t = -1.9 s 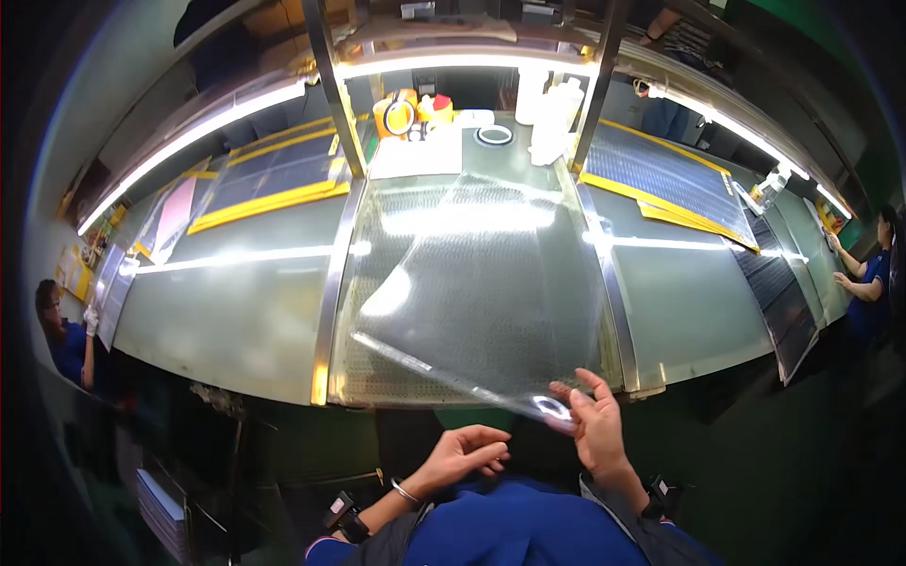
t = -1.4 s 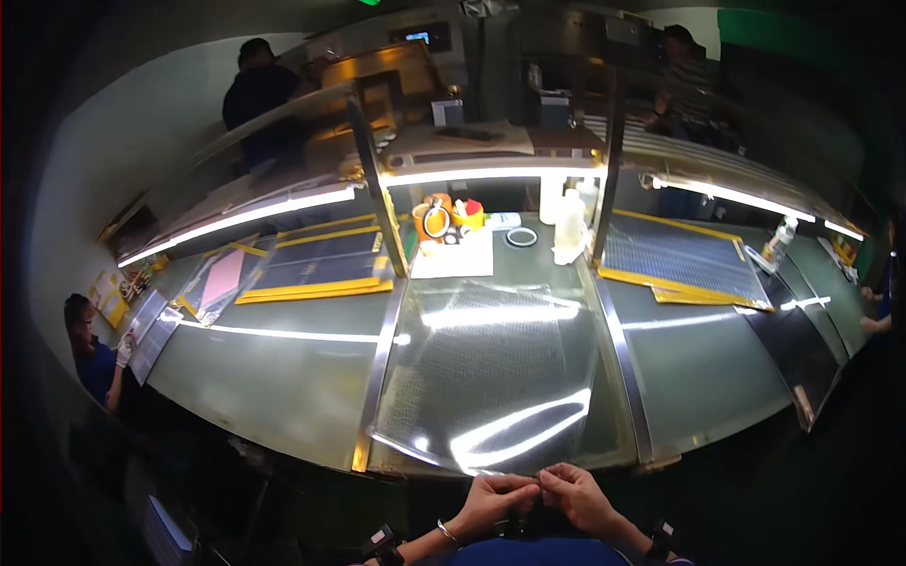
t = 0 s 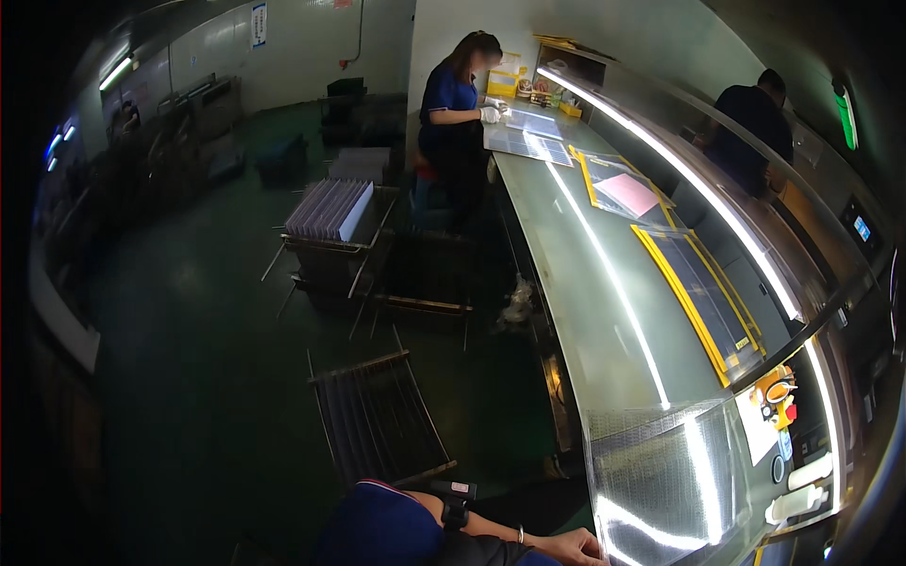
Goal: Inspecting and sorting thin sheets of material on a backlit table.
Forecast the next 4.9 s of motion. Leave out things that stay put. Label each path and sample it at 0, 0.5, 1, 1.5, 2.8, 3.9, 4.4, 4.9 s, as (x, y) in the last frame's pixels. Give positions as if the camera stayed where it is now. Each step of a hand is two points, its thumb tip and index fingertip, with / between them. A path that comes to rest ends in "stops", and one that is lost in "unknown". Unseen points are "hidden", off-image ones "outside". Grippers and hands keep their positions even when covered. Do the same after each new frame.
left hand: outside outside outside outside (525, 489)/(526, 488) (516, 523)/(509, 513) outside outside

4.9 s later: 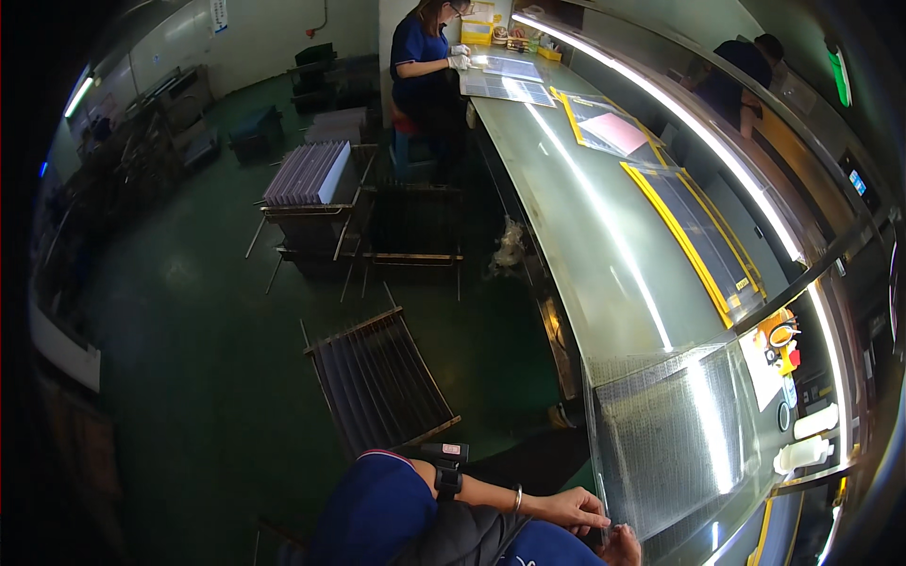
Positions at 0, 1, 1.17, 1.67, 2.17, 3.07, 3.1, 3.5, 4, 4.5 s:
transparent patterned film sheet: (665, 446) (693, 501) (693, 494) (700, 478) (686, 470) (688, 460) (688, 460) (689, 453) stops
left hand: (607, 523)/(597, 530) (591, 548)/(589, 547) (594, 545)/(592, 544) (594, 542)/(595, 541) (604, 551)/(605, 552) (622, 554)/(621, 556) (623, 555)/(621, 556) (622, 547)/(626, 549) stops
right hand: (626, 531)/(616, 529) (625, 565)/(614, 558) (618, 563)/(607, 556) (618, 553)/(603, 547) (618, 556)/(610, 561) (623, 549)/(610, 551) (623, 549)/(611, 551) (623, 545)/(611, 547) stops

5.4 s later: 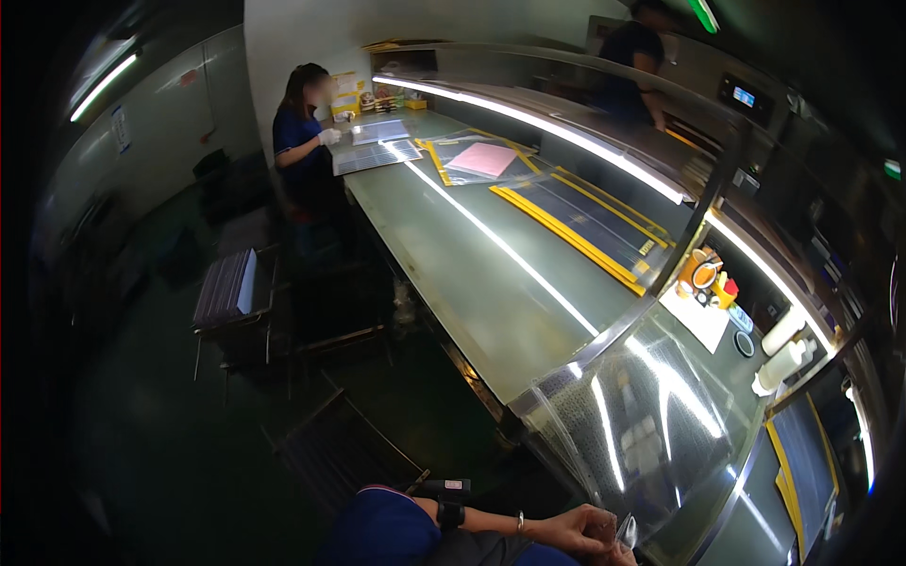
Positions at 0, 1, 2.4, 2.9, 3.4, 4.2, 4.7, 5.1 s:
transparent patterned film sheet: (630, 432) (700, 449) (623, 449) (650, 449) (646, 453) (631, 441) (642, 439) (642, 434)
clear tape strip: hidden hidden (565, 498) (328, 350) hidden hidden hidden hidden
left hand: (605, 547)/(608, 544) (583, 535)/(583, 535) (536, 458)/(544, 462) (320, 340)/(321, 351) (385, 303)/(385, 298) (370, 306)/(362, 305) (437, 382)/(435, 377) (429, 417)/(433, 422)
right hand: (610, 540)/(596, 545) (617, 521)/(603, 522) outside outside outside outside/(637, 565) outside/(639, 564) outside/(652, 559)

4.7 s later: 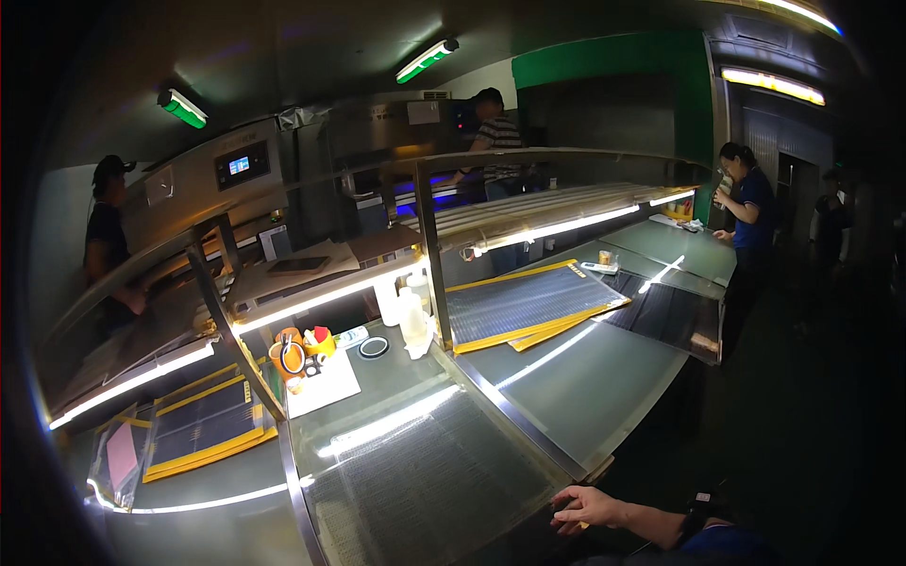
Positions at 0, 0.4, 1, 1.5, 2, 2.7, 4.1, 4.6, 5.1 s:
transparent patterned film sheet: (418, 488) (415, 482) (455, 494) (410, 528) (413, 502) (430, 466) (439, 471) stops
right hand: (559, 515)/(554, 505) (562, 507)/(553, 494) (572, 489)/(562, 478) (643, 420)/(638, 402) (504, 507)/(498, 497) (493, 548)/(496, 542) (492, 560)/outside (493, 564)/outside (485, 552)/(478, 560)

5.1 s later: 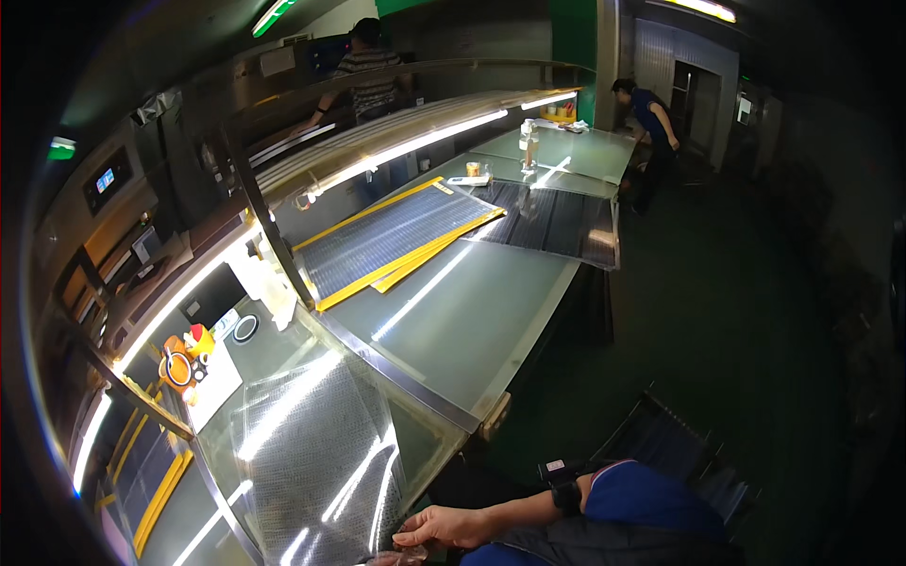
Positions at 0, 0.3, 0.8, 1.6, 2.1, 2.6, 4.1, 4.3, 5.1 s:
transparent patterned film sheet: (319, 460) (317, 482) (309, 497) (335, 514) (342, 496) (344, 467) (360, 432) (317, 474) (322, 466)
clear tape strip: hidden hidden (406, 557) outside hidden outside hidden hidden hidden
left hand: (398, 562)/(401, 561) outside/(402, 563) outside/(403, 562) outside unknown
right hand: (397, 535)/(395, 544) (397, 547)/(396, 555) (399, 518)/(402, 526) (450, 489)/(466, 487) (461, 461)/(471, 455) (467, 430)/(465, 422) (415, 296)/(405, 281) (354, 410)/(321, 371) (471, 542)/(450, 539)

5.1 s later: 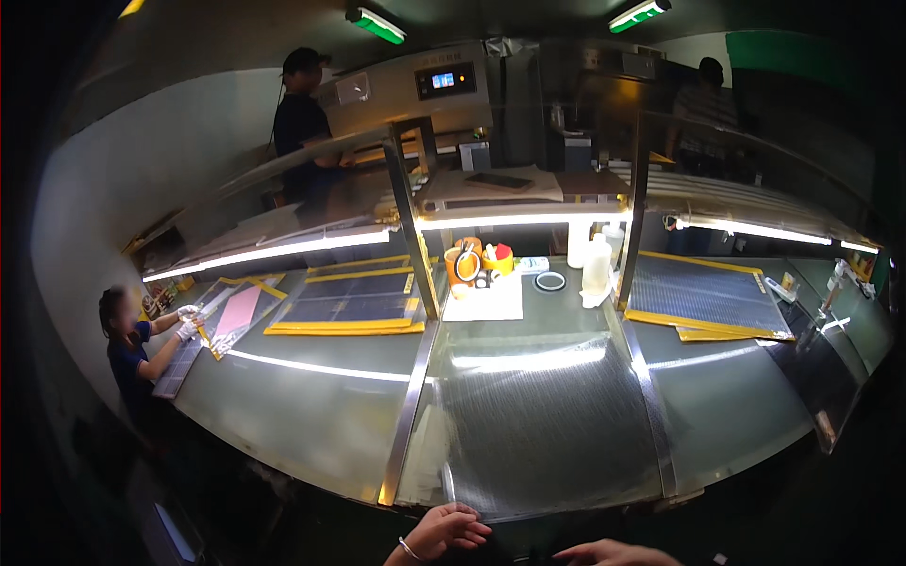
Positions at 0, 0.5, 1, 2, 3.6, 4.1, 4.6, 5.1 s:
transparent patterned film sheet: (545, 432) (495, 411) (510, 440) (504, 432) (483, 447) (491, 433) (492, 430) (538, 416)
left hand: (472, 516)/(479, 517) (432, 486)/(454, 480) (541, 518)/(553, 506) (534, 521)/(529, 501) (550, 533)/(556, 527) (552, 529)/(556, 530) (542, 533)/(544, 533) (507, 525)/(505, 527)
right hand: outside/(557, 556) (548, 529)/(542, 531) (574, 504)/(571, 499) (589, 495)/(578, 496) (563, 515)/(561, 519) (567, 513)/(551, 519) (556, 522)/(540, 529) (543, 517)/(526, 534)

